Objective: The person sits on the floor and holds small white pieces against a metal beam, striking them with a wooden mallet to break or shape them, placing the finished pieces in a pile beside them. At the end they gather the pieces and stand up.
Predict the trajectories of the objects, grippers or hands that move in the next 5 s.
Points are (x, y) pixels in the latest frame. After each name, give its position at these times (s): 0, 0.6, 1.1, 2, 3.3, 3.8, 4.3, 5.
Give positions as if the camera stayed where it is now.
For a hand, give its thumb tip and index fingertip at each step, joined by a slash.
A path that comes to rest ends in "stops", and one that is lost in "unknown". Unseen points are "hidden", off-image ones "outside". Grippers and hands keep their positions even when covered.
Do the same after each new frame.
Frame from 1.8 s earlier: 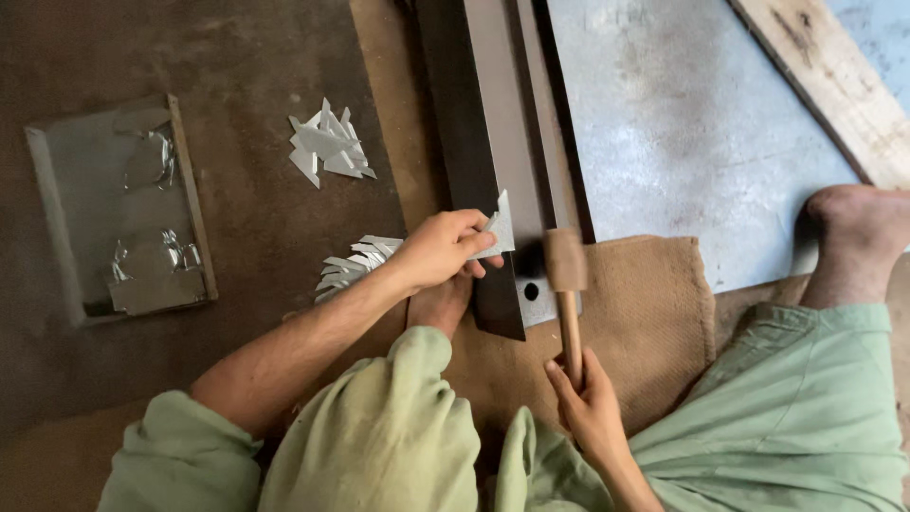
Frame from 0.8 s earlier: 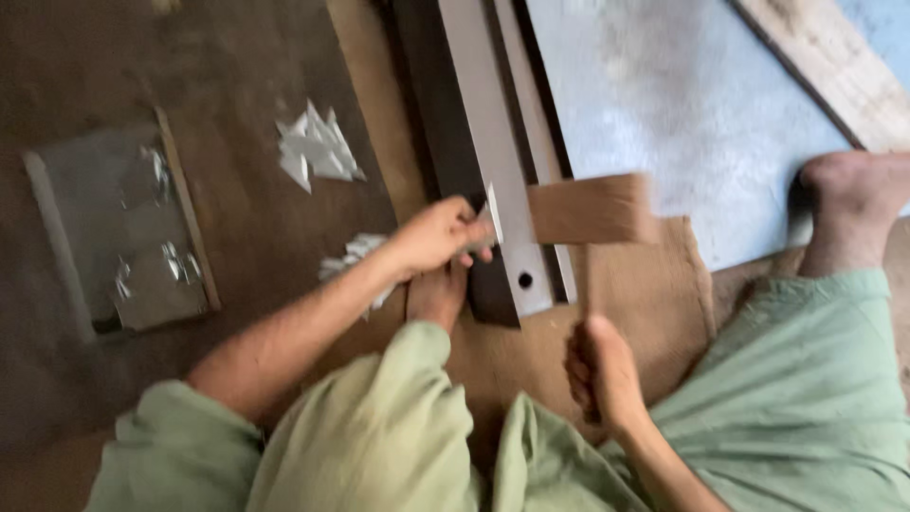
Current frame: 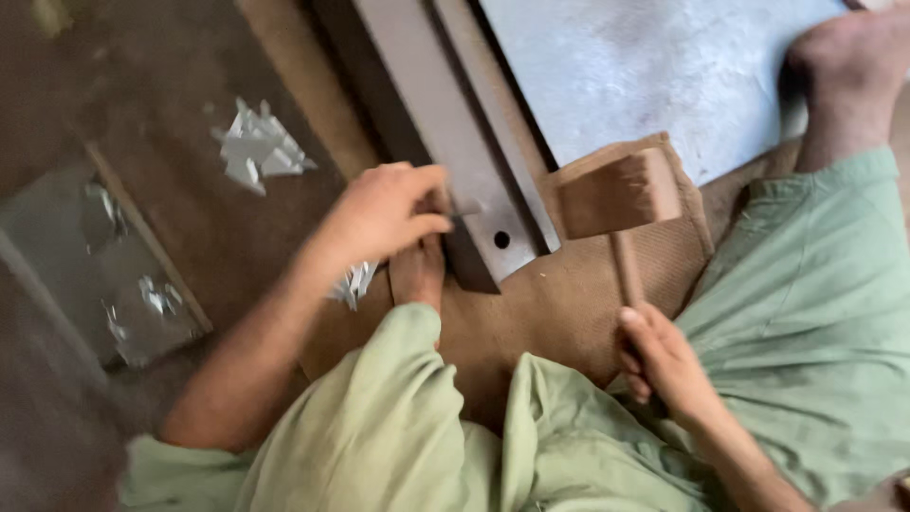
wooden mallet: (620, 218) (655, 199) (595, 216) (539, 220) (544, 215) (584, 215) (662, 186) (655, 154)
triangular sheet metal piece: (455, 203) (522, 199) (530, 201) hidden hidden hidden hidden hidden
triangular sheet metal piece: hidden hidden hidden hidden (407, 153) (443, 179) stops
left hand: (444, 232)/(432, 213) (501, 190)/(498, 196) (503, 181)/(505, 188) (280, 145)/(217, 152) (389, 172)/(390, 166) (433, 184)/(430, 164) (436, 182)/(428, 160) (439, 178)/(409, 157)
right hand: (631, 312)/(628, 338) (619, 289)/(597, 333) (594, 306)/(575, 330) (555, 294)/(555, 319) (559, 286)/(559, 307) (591, 320)/(578, 328) (596, 297)/(579, 305) (619, 245)/(589, 269)

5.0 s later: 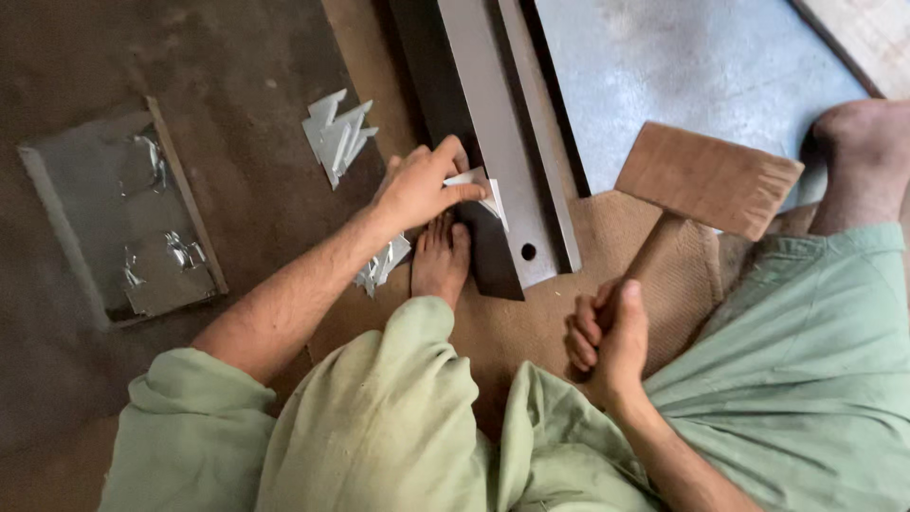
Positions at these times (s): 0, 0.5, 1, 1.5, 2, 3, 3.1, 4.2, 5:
wooden mallet: (694, 199) (592, 226) (630, 167) (652, 177) (578, 207) (669, 208) (606, 199) (751, 234) (614, 235)
triangular sheet metal piece: (481, 191) (482, 186) (540, 182) (573, 212) (494, 205) (492, 195) (490, 195) (565, 213) (562, 216)
left hand: (483, 188)/(456, 164) (474, 180)/(465, 169) (521, 185)/(524, 180) (559, 212)/(557, 198) (487, 209)/(492, 218) (488, 199)/(486, 208) (489, 199)/(487, 207) (549, 200)/(550, 195) (546, 199)/(538, 205)
right hand: (646, 278)/(613, 297) (608, 303)/(587, 330) (596, 258)/(590, 284) (592, 283)/(607, 280) (541, 305)/(552, 297) (601, 298)/(590, 319) (600, 295)/(589, 314) (662, 329)/(655, 344) (595, 320)/(581, 337)

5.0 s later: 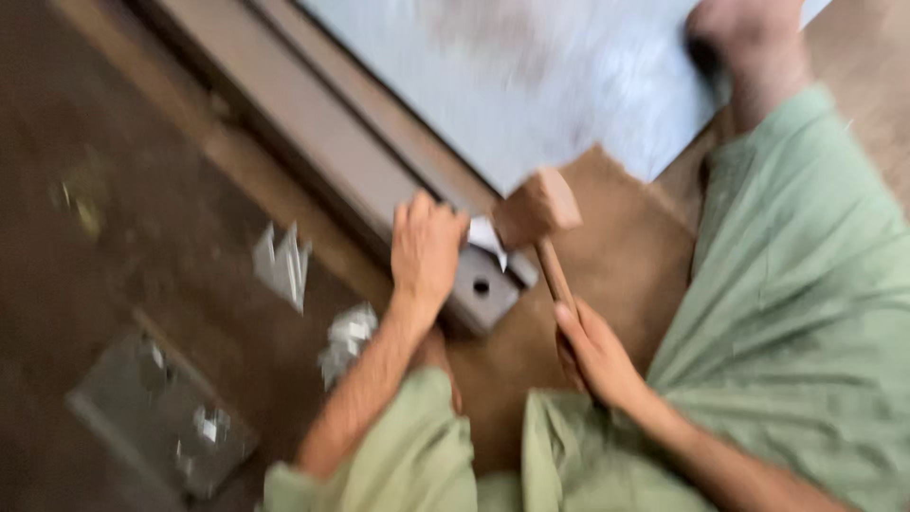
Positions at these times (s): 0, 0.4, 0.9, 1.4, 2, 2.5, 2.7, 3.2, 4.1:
wooden mallet: (540, 228) (545, 246) (506, 266) (628, 231) (577, 219) (585, 194) (520, 216) (554, 182) (550, 170)
triangular sheet metal piece: (485, 236) (442, 243) hidden hidden hidden hidden hidden hidden hidden
triangular sheet metal piece: hidden hidden (280, 270) (317, 248) (408, 247) (413, 248) (414, 250) (405, 245) (465, 213)
left hand: (462, 229)/(459, 237) (415, 257)/(413, 256) (304, 279)/(268, 280) (297, 268)/(296, 258) (406, 256)/(395, 236) (411, 251)/(394, 233) (409, 254)/(394, 237) (412, 251)/(382, 234) (446, 218)/(454, 214)
right hand: (562, 314)/(562, 335) (569, 327)/(571, 350) (544, 336)/(563, 350) (511, 241)/(511, 248) (589, 353)/(583, 342) (593, 327)/(580, 332) (548, 328)/(559, 343) (580, 289)/(579, 311) (549, 290)/(560, 301)

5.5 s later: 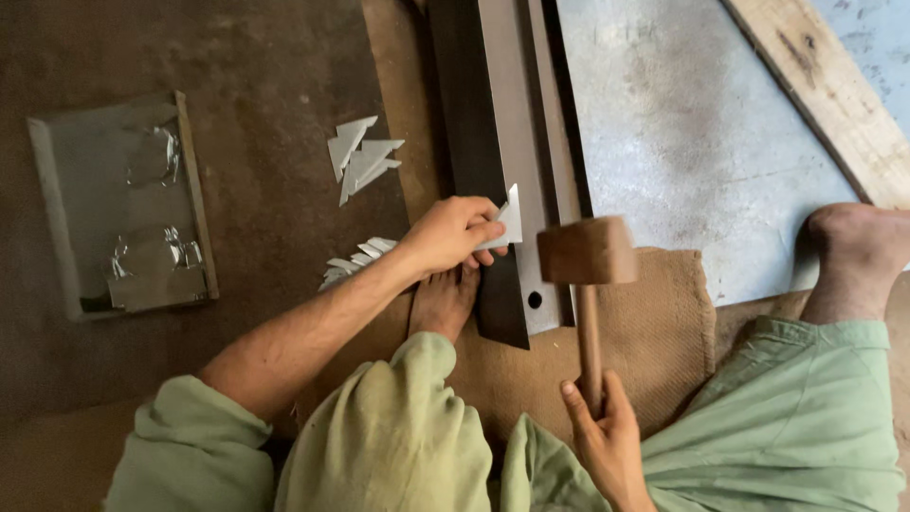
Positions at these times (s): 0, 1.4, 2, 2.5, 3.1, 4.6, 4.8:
wooden mallet: (587, 273) (657, 223) (601, 290) (691, 281) (671, 294) (565, 276) (565, 275)
triangular sheet metal piece: (506, 223) (499, 223) (504, 238) (570, 257) (565, 260) hidden hidden
left hand: (502, 226)/(500, 235) (501, 224)/(485, 224) (486, 254)/(478, 236) (557, 242)/(553, 246) (552, 240)/(549, 245) (367, 183)/(341, 162) (358, 172)/(349, 171)
right hand: (570, 387)/(580, 399) (609, 320)/(590, 359) (592, 392)/(596, 415) (612, 378)/(607, 384) (605, 381)/(592, 401) (561, 368)/(557, 384) (560, 368)/(558, 386)

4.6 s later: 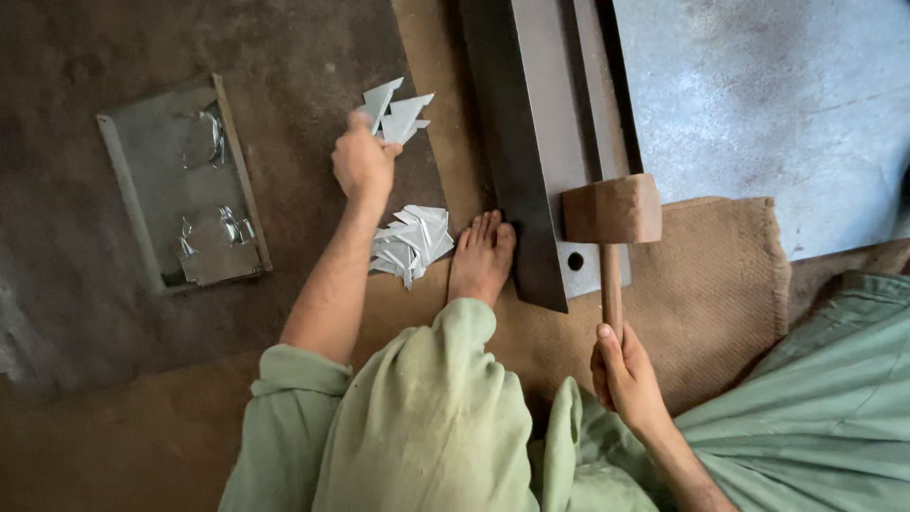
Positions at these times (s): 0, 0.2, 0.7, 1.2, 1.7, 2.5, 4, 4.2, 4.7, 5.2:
wooden mallet: (610, 232) (610, 231) (628, 248) (608, 213) (794, 206) (667, 189) (722, 183) (786, 160) (679, 228) (693, 231)
triangular sheet metal piece: (404, 115) (392, 127) (534, 181) (527, 171) (540, 185) (531, 176) (627, 235) (608, 268) (545, 203) (545, 203)
left hand: (396, 147)/(369, 127) (386, 136)/(377, 135) (535, 182)/(529, 161) (535, 181)/(529, 160) (538, 182)/(520, 160) (536, 190)/(512, 159) (609, 240)/(615, 226) (606, 282)/(603, 246) (535, 209)/(538, 207) (537, 212)/(538, 209)
right hand: (606, 330)/(602, 348) (605, 331)/(603, 349) (631, 355)/(625, 377) (633, 339)/(634, 362) (691, 323)/(653, 347) (658, 304)/(626, 330) (635, 303)/(652, 315) (618, 297)/(646, 285) (645, 356)/(628, 342) (654, 350)/(644, 360)

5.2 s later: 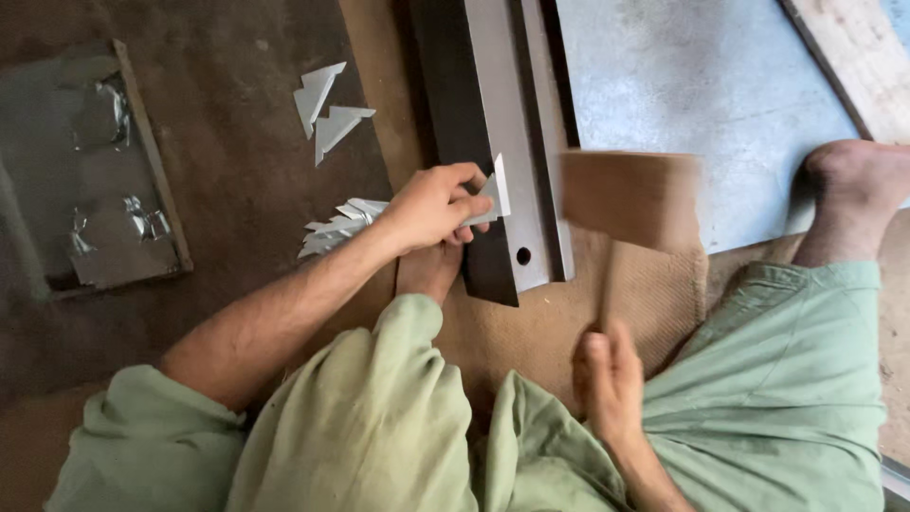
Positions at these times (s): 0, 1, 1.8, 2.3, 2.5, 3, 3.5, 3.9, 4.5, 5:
wooden mallet: (626, 223) (590, 241) (597, 245) (552, 258) (544, 250) (551, 260) (613, 264) (589, 214) (571, 208) (628, 199)
triangular sheet metal piece: (492, 196) (489, 213) (547, 223) (436, 190) (358, 228) hidden hidden hidden hidden hidden
triangular sheet metal piece: (338, 127) (338, 127) (338, 127) (338, 127) (338, 127) (393, 130) (487, 178) (487, 185) (480, 176) (483, 175)
left hand: (484, 205)/(485, 202) (465, 235)/(460, 217) (538, 205)/(534, 208) (408, 195)/(399, 184) (345, 199)/(331, 187) (370, 142)/(361, 136) (483, 189)/(477, 164) (484, 192)/(474, 164) (490, 189)/(462, 149) (489, 186)/(462, 151)
right hand: (594, 335)/(585, 346) (579, 346)/(581, 367) (573, 348)/(567, 365) (550, 355)/(543, 373) (536, 347)/(536, 363) (545, 347)/(547, 360) (594, 376)/(587, 391) (571, 332)/(567, 345) (581, 316)/(563, 347) (601, 308)/(580, 335)

